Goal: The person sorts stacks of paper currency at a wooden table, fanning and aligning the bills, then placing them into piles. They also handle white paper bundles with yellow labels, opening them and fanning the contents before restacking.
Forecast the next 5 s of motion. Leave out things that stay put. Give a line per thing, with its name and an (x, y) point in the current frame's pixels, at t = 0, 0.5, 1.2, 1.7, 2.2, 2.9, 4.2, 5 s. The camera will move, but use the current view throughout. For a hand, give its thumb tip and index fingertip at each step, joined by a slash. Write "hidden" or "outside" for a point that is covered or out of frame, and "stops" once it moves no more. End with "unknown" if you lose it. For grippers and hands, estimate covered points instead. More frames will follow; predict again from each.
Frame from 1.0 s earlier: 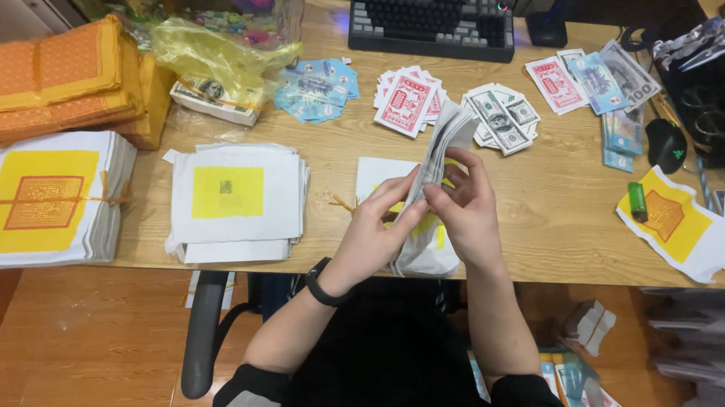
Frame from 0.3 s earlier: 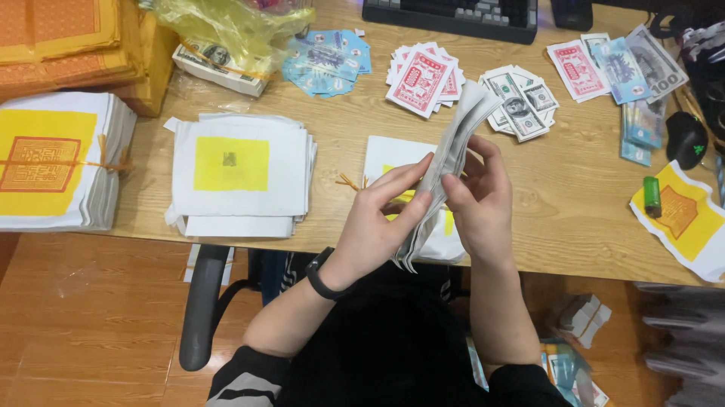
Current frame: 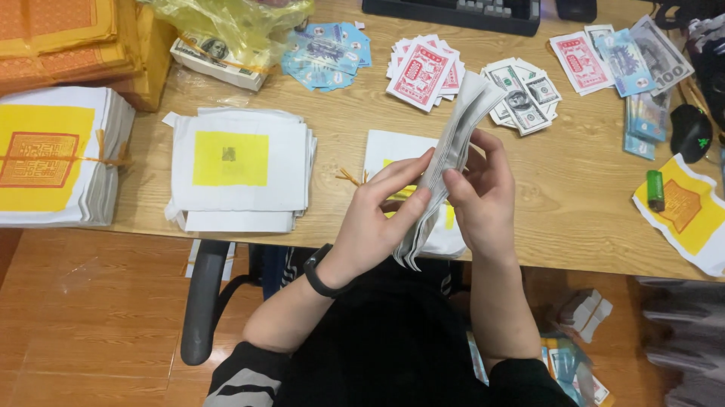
white paper sheaf with yellow square: (445, 167) (445, 167) (432, 182) (415, 198) (277, 184) (244, 157) stops
white paper sheaf with yellow square: hidden hidden hidden hidden hidden (408, 189) (417, 185) (412, 170)
left hand: (429, 191)/(435, 150) (431, 193)/(433, 150) (189, 139)/(192, 122) (217, 139)/(206, 115) (230, 144)/(230, 146) (317, 205)/(320, 185) (408, 208)/(410, 204) (417, 182)/(413, 124)
right hand: (450, 172)/(468, 133) (445, 172)/(467, 131) (477, 176)/(492, 133) (445, 190)/(447, 140) (340, 193)/(332, 157) (421, 147)/(419, 143) (445, 223)/(440, 209) (425, 174)/(430, 154)

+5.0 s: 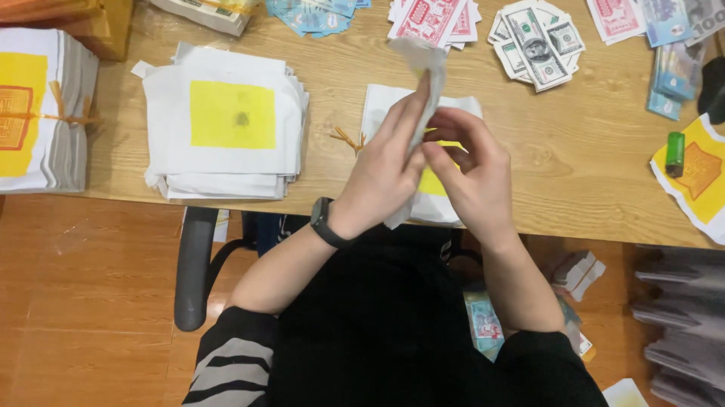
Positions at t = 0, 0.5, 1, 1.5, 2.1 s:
white paper sheaf with yellow square: (417, 133) (423, 155) stops
left hand: (421, 147)/(421, 78) (435, 162)/(434, 95) (430, 163)/(435, 99) (426, 161)/(433, 99) (422, 156)/(433, 101)
right hand: (431, 139)/(438, 115) (442, 143)/(443, 119) (449, 145)/(451, 122) stops

